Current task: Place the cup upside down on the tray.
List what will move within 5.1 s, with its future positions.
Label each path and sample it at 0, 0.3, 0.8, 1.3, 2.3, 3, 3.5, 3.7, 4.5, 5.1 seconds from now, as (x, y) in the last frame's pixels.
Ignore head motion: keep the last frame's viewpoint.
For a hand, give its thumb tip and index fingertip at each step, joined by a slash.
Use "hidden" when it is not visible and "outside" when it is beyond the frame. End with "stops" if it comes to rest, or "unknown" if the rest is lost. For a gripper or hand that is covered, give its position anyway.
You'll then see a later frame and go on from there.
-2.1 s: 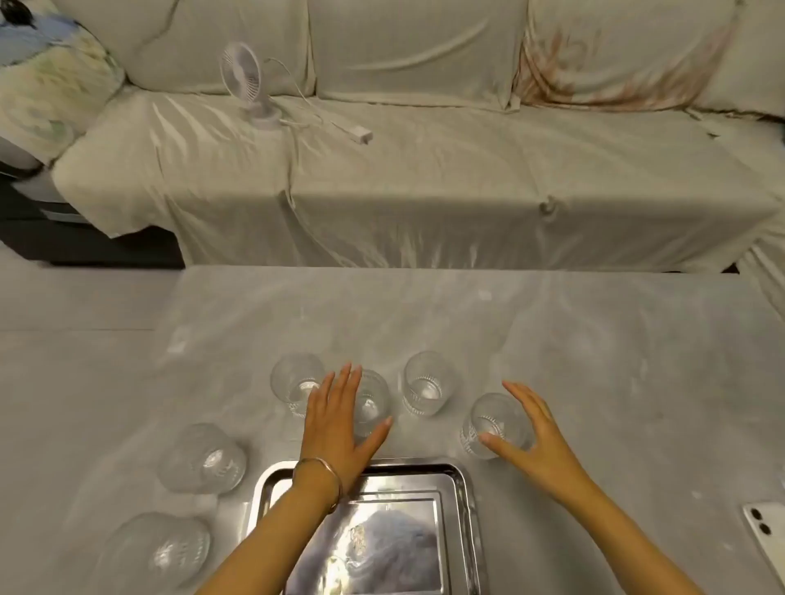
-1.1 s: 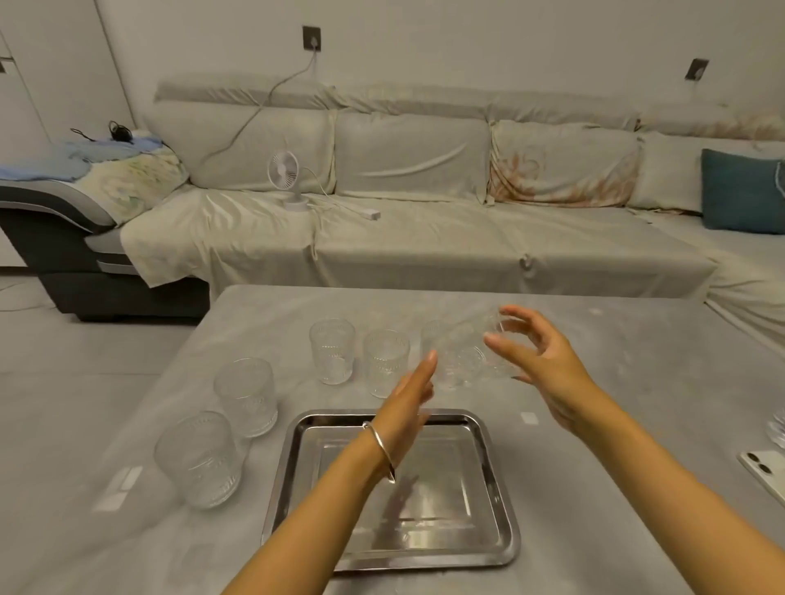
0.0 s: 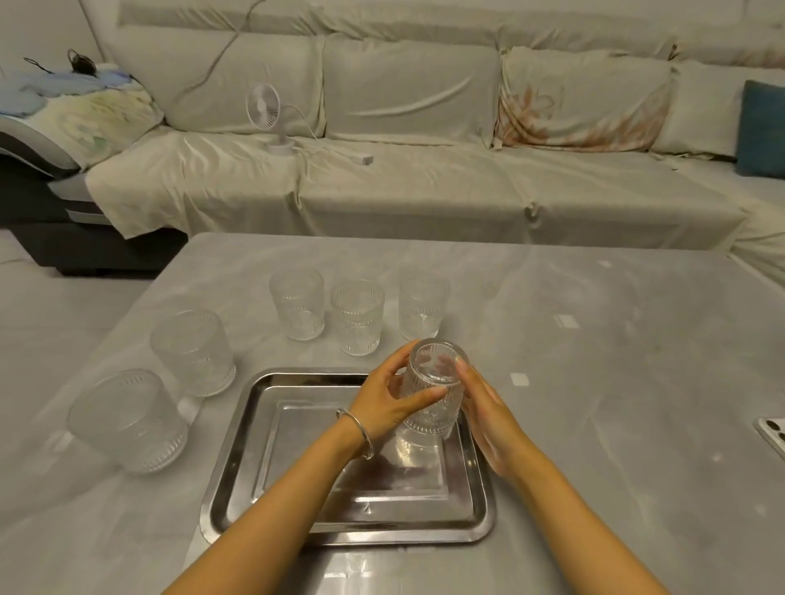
clear ribbed glass cup: (433, 389) (433, 397) (428, 397) (422, 390) (421, 403) (421, 403) (428, 402) stops
clear ribbed glass cup: (357, 317) (357, 317) (357, 317) (359, 317) (373, 289) (361, 333) (342, 371) (354, 382) (367, 395) (368, 395)
left hand: (448, 393)/(437, 344) (443, 403)/(433, 354) (407, 357)/(409, 332) (369, 299)/(343, 273) (325, 277)/(348, 267) (333, 330)/(374, 336) (358, 397)/(333, 342) (373, 409)/(344, 354) (384, 422)/(358, 364) (371, 298)/(365, 271)
right hand: (450, 361)/(427, 357) (446, 371)/(429, 361) (450, 368)/(441, 349) (417, 352)/(409, 341) (403, 286)/(393, 265) (385, 299)/(368, 279) (424, 362)/(430, 336) (423, 366)/(424, 356) (426, 365)/(425, 357) (463, 306)/(454, 308)

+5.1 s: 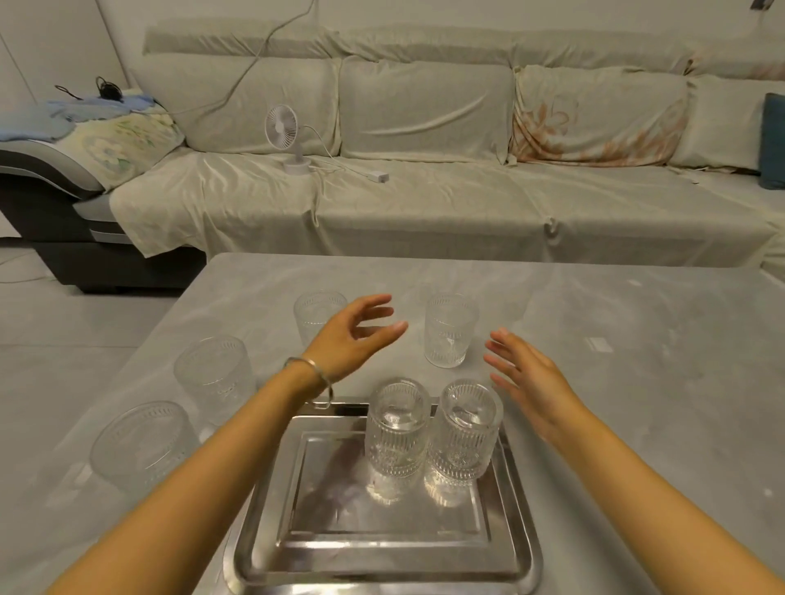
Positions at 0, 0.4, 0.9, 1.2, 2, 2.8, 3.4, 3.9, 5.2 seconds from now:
clear ribbed glass cup: (397, 428) (397, 428) (397, 428) (397, 428) (397, 428) (393, 434) (394, 435) (394, 438) (378, 443)
clear ribbed glass cup: (450, 330) (451, 329) (469, 286) (450, 278) (303, 397) (318, 421) (328, 429) (324, 433) (309, 431)
clear ribbed glass cup: (146, 451) (146, 451) (146, 451) (146, 451) (146, 451) (146, 451) (146, 451) (146, 451) (196, 397)
left hand: (403, 327)/(394, 297) (462, 327)/(440, 289) (458, 271)/(436, 257) (405, 253)/(411, 256) (293, 389)/(317, 372) (341, 439)/(314, 380) (350, 451)/(326, 388) (340, 435)/(311, 375) (86, 379)/(175, 352)
right hand: (496, 334)/(485, 335) (490, 322)/(478, 332) (498, 299)/(475, 306) (488, 275)/(462, 275) (329, 350)/(326, 319) (379, 441)/(376, 381) (378, 441)/(376, 379) (379, 439)/(374, 381) (197, 416)/(226, 381)

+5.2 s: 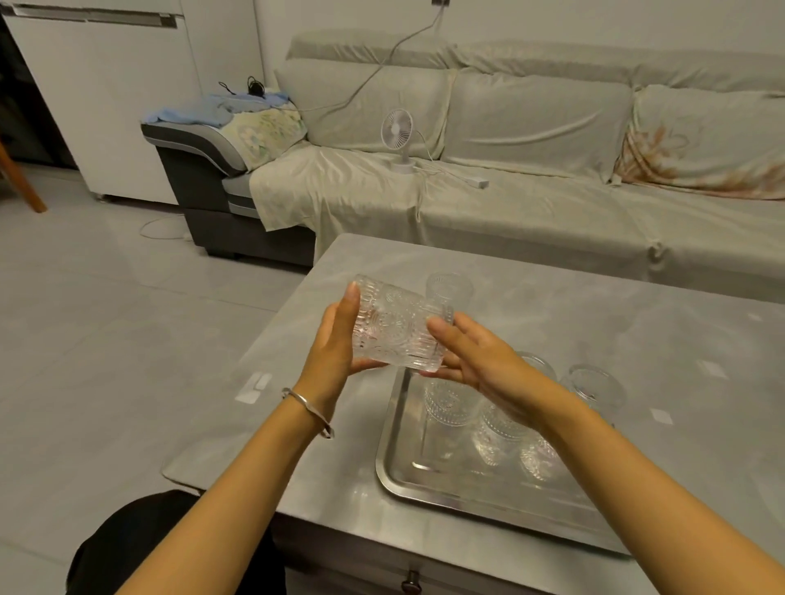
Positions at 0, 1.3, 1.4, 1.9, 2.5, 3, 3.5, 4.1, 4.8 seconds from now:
clear ribbed glass cup: (397, 325) (452, 437) stops
clear ribbed glass cup: (366, 331) (366, 331) (366, 331) (366, 331) (370, 331) (445, 292) (559, 339) (549, 444) (525, 455)
left hand: (358, 291)/(386, 290) (441, 452)/(442, 388) (442, 452)/(443, 389) (391, 344)/(382, 314) (393, 320)/(359, 286) (419, 264)/(402, 247) (506, 332)/(504, 316) (485, 401)/(478, 355) (483, 399)/(479, 357)
right hand: (429, 330)/(414, 320) (453, 451)/(455, 383) (454, 451)/(456, 383) (476, 376)/(471, 351) (459, 359)/(450, 347) (470, 339)/(470, 307) (594, 369)/(598, 310) (543, 456)/(558, 385) (512, 461)/(526, 391)

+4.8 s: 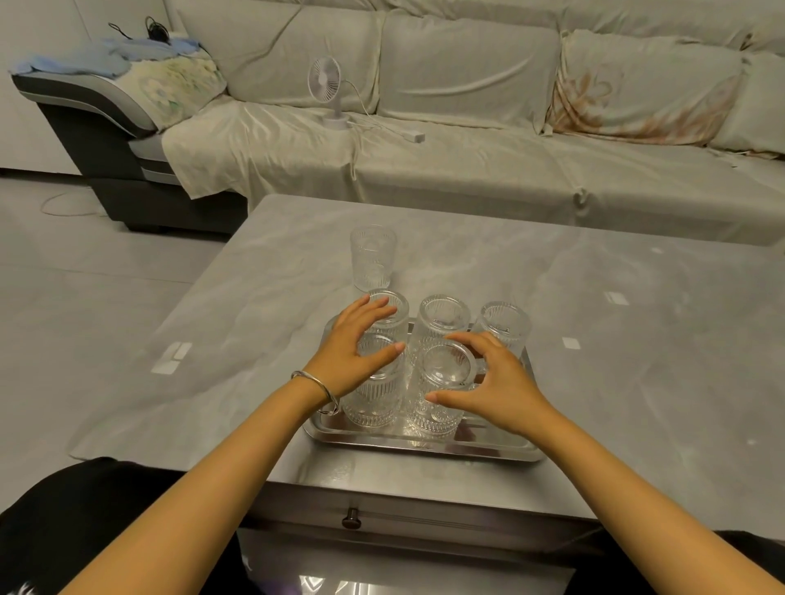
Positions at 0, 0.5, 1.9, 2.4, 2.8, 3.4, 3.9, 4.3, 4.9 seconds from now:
clear ribbed glass cup: (373, 258) (373, 258) (464, 206) (545, 292) (547, 372) (513, 398) (512, 397) stops
left hand: (400, 342)/(397, 303) (373, 261)/(373, 254) (436, 174)/(418, 172) (460, 284)/(464, 275) (454, 357)/(450, 309) (456, 359)/(450, 311) (441, 342)/(419, 282) (399, 405)/(347, 303) (394, 421)/(361, 314)
right hand: (425, 394)/(441, 330) (449, 297)/(448, 276) (488, 237)/(489, 194) (593, 298)/(580, 236) (561, 374)/(548, 307) (505, 406)/(503, 341) (507, 410)/(504, 342) (502, 435)/(532, 318) (491, 440)/(524, 322)

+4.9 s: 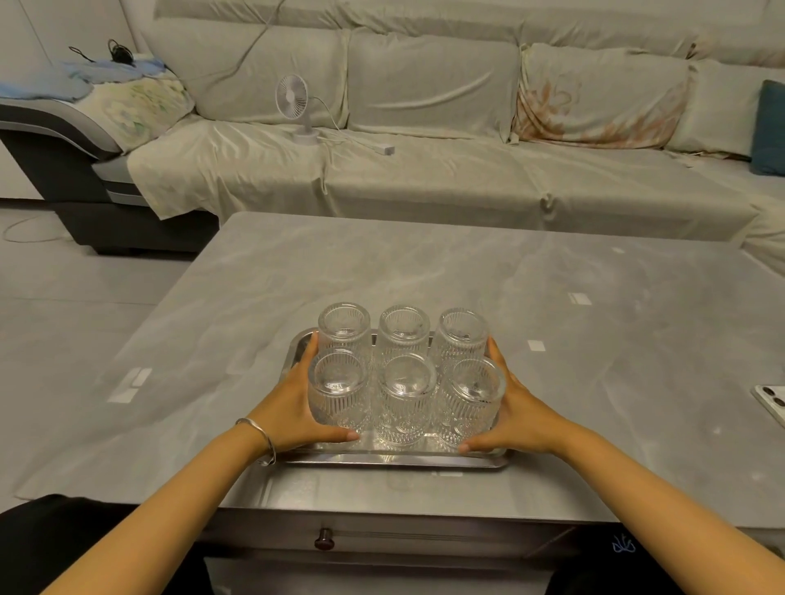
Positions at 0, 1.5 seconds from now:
left hand: (358, 435)/(324, 328) (399, 426)/(408, 329)
right hand: (455, 447)/(484, 328) (431, 430)/(413, 338)

